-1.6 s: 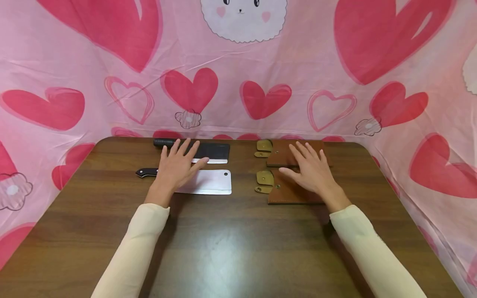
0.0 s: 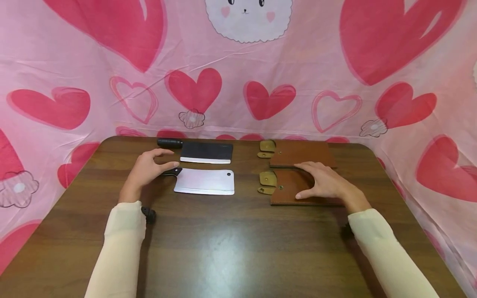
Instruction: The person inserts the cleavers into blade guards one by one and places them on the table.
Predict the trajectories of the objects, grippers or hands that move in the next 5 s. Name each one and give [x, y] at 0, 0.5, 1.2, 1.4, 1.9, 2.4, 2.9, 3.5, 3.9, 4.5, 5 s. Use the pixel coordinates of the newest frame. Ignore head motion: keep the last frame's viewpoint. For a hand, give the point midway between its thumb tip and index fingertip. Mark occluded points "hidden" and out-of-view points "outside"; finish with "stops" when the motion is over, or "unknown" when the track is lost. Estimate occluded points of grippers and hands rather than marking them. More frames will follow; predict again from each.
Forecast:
silver cleaver with black handle: [192, 180] [192, 180] [192, 180] [193, 180] [197, 178] [206, 171] [213, 170] [218, 170] [223, 168] [224, 166] [226, 165]
curved brown leather blade guard: [300, 187] [300, 187] [299, 186] [299, 186] [296, 183] [293, 179] [293, 178] [291, 175] [288, 173] [284, 170] [282, 170]
left hand: [173, 159] [164, 163] [167, 171] [166, 172] [169, 171] [177, 166] [184, 165] [189, 164] [190, 162] [191, 159] [194, 158]
right hand: [296, 181] [300, 187] [301, 189] [301, 189] [297, 185] [295, 181] [294, 179] [291, 178] [290, 175] [287, 172] [286, 172]

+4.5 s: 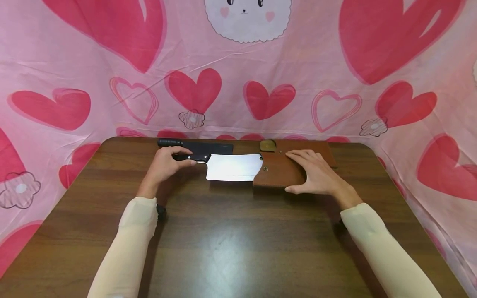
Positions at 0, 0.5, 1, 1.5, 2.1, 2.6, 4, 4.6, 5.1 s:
silver cleaver with black handle: [224, 166] [226, 165] [229, 165] [231, 165] [232, 166] [233, 167] [236, 166] stops
curved brown leather blade guard: [284, 170] [282, 169] [280, 169] [278, 169] [274, 169] [272, 170] [266, 169] stops
left hand: [191, 159] [194, 158] [198, 157] [199, 157] [201, 158] [205, 158] [214, 159] [217, 159] [219, 159]
right hand: [287, 172] [286, 171] [284, 172] [281, 172] [278, 172] [275, 172] [268, 172] stops

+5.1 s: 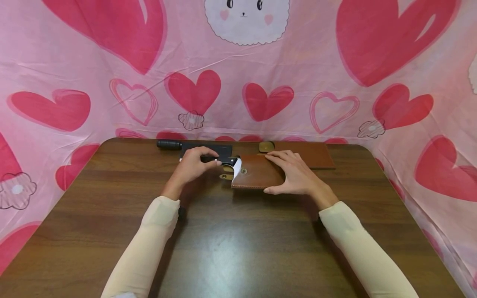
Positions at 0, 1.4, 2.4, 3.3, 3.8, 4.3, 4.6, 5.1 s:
silver cleaver with black handle: [237, 166] [238, 174] stops
curved brown leather blade guard: [263, 171] [264, 181] [262, 184] stops
left hand: [218, 160] [221, 169] [219, 173] [214, 168] [202, 155] [195, 150] [191, 149] [184, 145]
right hand: [265, 174] [264, 183] [261, 187] [264, 181] [277, 166] [283, 161] [288, 159] [292, 159]

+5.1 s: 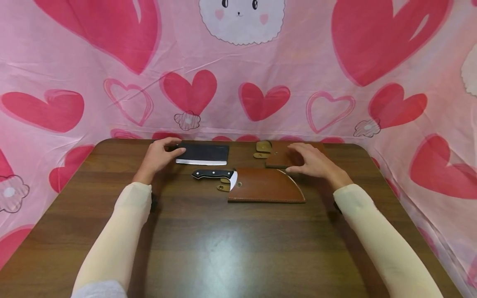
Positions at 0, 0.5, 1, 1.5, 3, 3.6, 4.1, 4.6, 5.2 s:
black-bladed cleaver: [195, 151] [195, 151] [195, 151] [195, 151] [192, 150] [191, 149] [194, 144] [196, 147] [203, 147]
rectangular brown leather blade guard: [289, 155] [289, 155] [289, 155] [289, 155] [285, 152] [283, 151] [284, 150] [281, 150] [274, 150]
right hand: [289, 158] [291, 157] [290, 156] [293, 155] [292, 156] [291, 156] [292, 154] [288, 155] [280, 154]

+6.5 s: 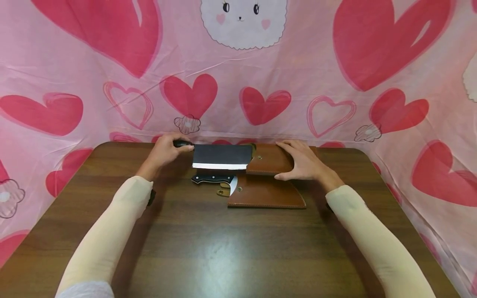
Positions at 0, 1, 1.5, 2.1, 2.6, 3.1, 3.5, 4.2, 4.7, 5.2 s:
black-bladed cleaver: [211, 155] [213, 156] [215, 157] [217, 156] [219, 156] [220, 156] [222, 156] [225, 157] stops
rectangular brown leather blade guard: [276, 159] [273, 161] [272, 162] [270, 161] [267, 161] [266, 160] [263, 161] [260, 162] [256, 162] [255, 162]
left hand: [190, 145] [192, 146] [194, 146] [196, 146] [198, 145] [199, 145] [203, 145] [210, 145] [214, 146] [216, 147]
right hand: [277, 161] [274, 162] [273, 163] [271, 162] [269, 162] [267, 162] [263, 163] [260, 163] [256, 163] [255, 163]

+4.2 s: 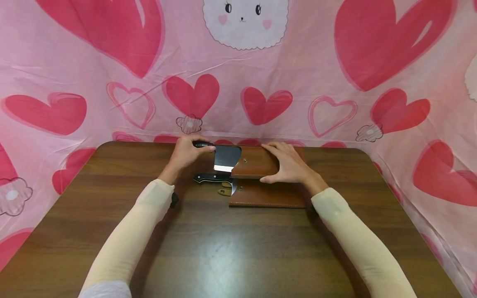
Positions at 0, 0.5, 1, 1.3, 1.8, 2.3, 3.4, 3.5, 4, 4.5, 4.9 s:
left hand: [212, 145] [216, 146] [218, 146] [220, 147] [224, 148] [227, 150] stops
right hand: [262, 163] [258, 162] [256, 163] [255, 163] [256, 164] [257, 166] [252, 168] [252, 168] [251, 168] [252, 167] [252, 164]

